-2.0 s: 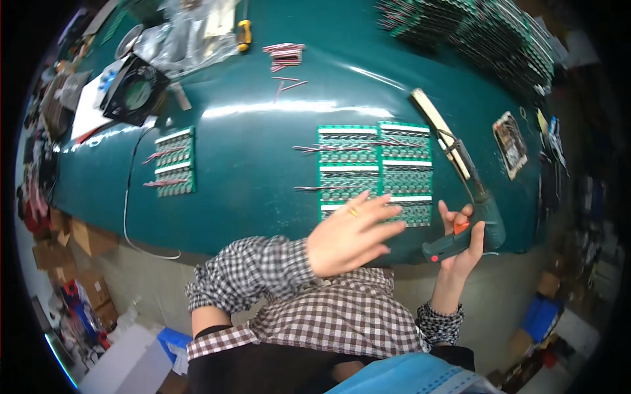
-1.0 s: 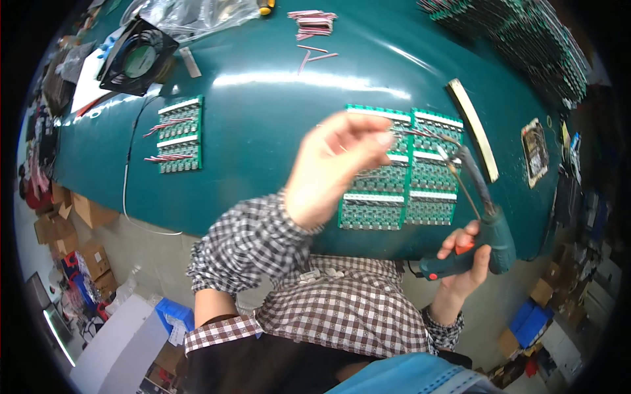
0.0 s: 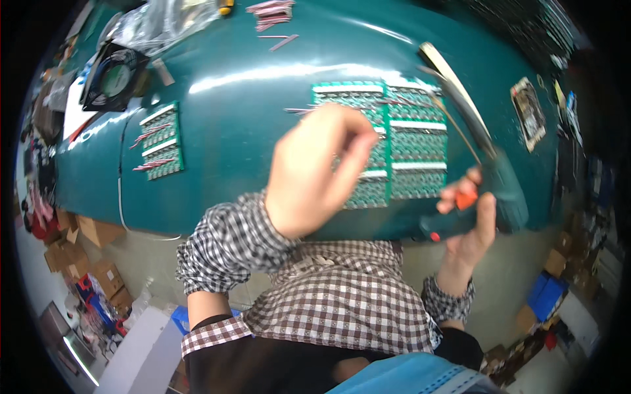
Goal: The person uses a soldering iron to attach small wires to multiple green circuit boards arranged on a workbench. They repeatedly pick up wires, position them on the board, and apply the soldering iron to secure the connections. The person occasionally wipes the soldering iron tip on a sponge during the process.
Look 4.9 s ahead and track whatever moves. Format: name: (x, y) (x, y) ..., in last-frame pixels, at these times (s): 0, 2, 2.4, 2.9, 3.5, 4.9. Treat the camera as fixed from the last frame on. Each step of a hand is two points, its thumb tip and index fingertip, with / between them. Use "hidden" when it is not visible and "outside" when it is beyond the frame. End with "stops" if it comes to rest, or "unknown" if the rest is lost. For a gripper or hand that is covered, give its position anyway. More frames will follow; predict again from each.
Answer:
green soldering gun: (496, 172) (479, 213) (474, 212) (462, 212) (454, 216) (452, 215)
left hand: (358, 137)/(356, 127) (366, 150)/(362, 147) stops
right hand: (485, 197)/(467, 170) (471, 240)/(464, 214) (467, 240)/(461, 215) (449, 244)/(448, 227) (434, 248)/(452, 218) (428, 246)/(440, 227)

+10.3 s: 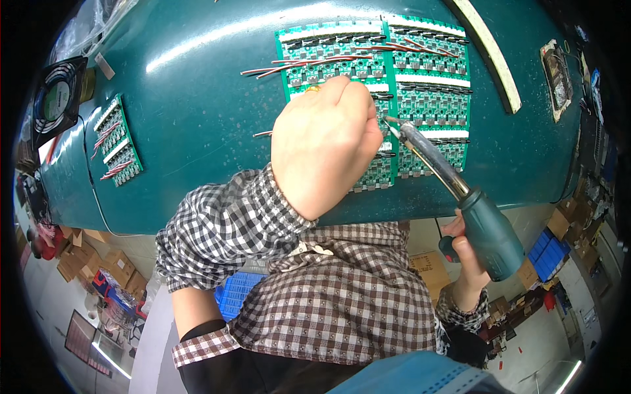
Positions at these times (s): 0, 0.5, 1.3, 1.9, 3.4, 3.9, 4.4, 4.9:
green soldering gun: (474, 202) (476, 203) (471, 201) (479, 203) (527, 196) (527, 184) (529, 183) (518, 190)
left hand: (359, 115)/(359, 112) (360, 116)/(360, 114) (360, 115)/(360, 113) (359, 114)/(360, 111) (374, 112)/(374, 102) (362, 112)/(366, 103) (379, 112)/(380, 105) (376, 109)/(374, 104)
right hand: (442, 241)/(464, 209) (442, 242)/(465, 209) (439, 241)/(465, 207) (453, 240)/(470, 205) (519, 229)/(505, 193) (523, 215)/(505, 184) (526, 216)/(506, 183) (510, 226)/(496, 194)

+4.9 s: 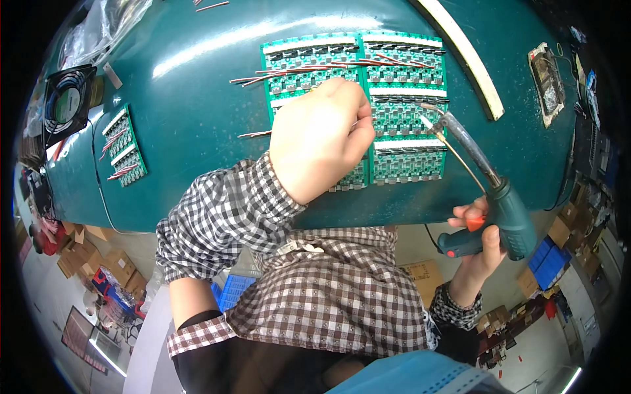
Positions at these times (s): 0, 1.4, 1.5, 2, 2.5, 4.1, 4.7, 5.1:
green soldering gun: (501, 194) (468, 197) (467, 197) (465, 198) (471, 199) (465, 199) (472, 200) (587, 268)
right hand: (491, 229)/(480, 199) (445, 232)/(461, 201) (437, 234)/(462, 200) (434, 234)/(461, 201) (439, 235)/(462, 203) (434, 235)/(461, 204) (448, 235)/(467, 201) (572, 271)/(575, 242)

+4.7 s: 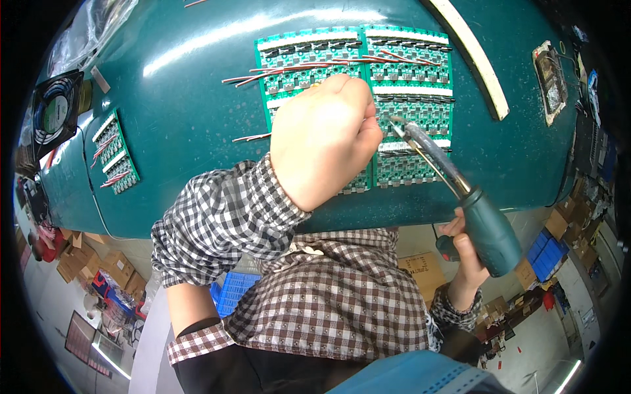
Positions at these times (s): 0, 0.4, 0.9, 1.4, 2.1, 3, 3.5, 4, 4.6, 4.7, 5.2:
green soldering gun: (475, 201) (586, 270) (583, 238) (541, 219) (483, 216) (466, 209) (468, 210) (481, 210) (467, 211) stops
left hand: (363, 117)/(362, 113) (354, 119)/(349, 116) (351, 117)/(346, 112) (363, 117)/(359, 112) stops
right hand: (451, 237)/(470, 202) (571, 273)/(575, 244) (566, 211)/(568, 202) (535, 236)/(522, 216) (455, 243)/(466, 217) (435, 237)/(455, 212) (435, 239)/(454, 215) (448, 243)/(471, 206) (433, 244)/(454, 217) stops

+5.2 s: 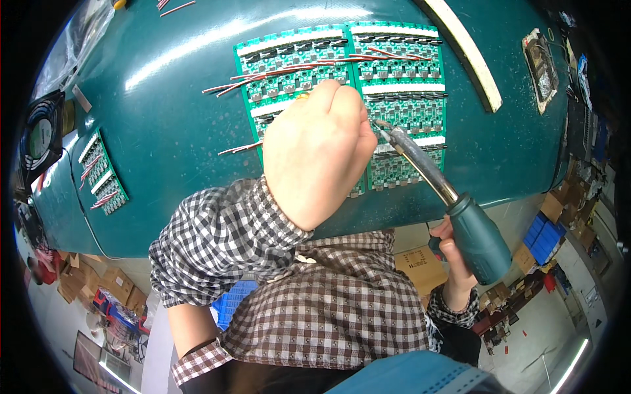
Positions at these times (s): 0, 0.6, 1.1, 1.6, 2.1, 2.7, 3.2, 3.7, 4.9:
green soldering gun: (462, 208) (460, 207) (467, 209) (461, 209) (468, 211) (518, 171) (505, 141) (496, 140) (522, 159)
left hand: (351, 120)/(349, 116) (354, 120)/(352, 116) (354, 120)/(352, 116) (354, 120)/(352, 116) (355, 120)/(353, 116) (351, 125)/(350, 121) (340, 140)/(350, 101) (326, 124)/(342, 83) (206, 6)/(194, 9)
right hand: (429, 242)/(448, 216) (427, 241)/(445, 217) (431, 241)/(447, 222) (428, 241)/(447, 224) (434, 241)/(451, 226) (516, 196)/(499, 166) (508, 164)/(485, 129) (494, 151)/(476, 135) (521, 172)/(501, 156)

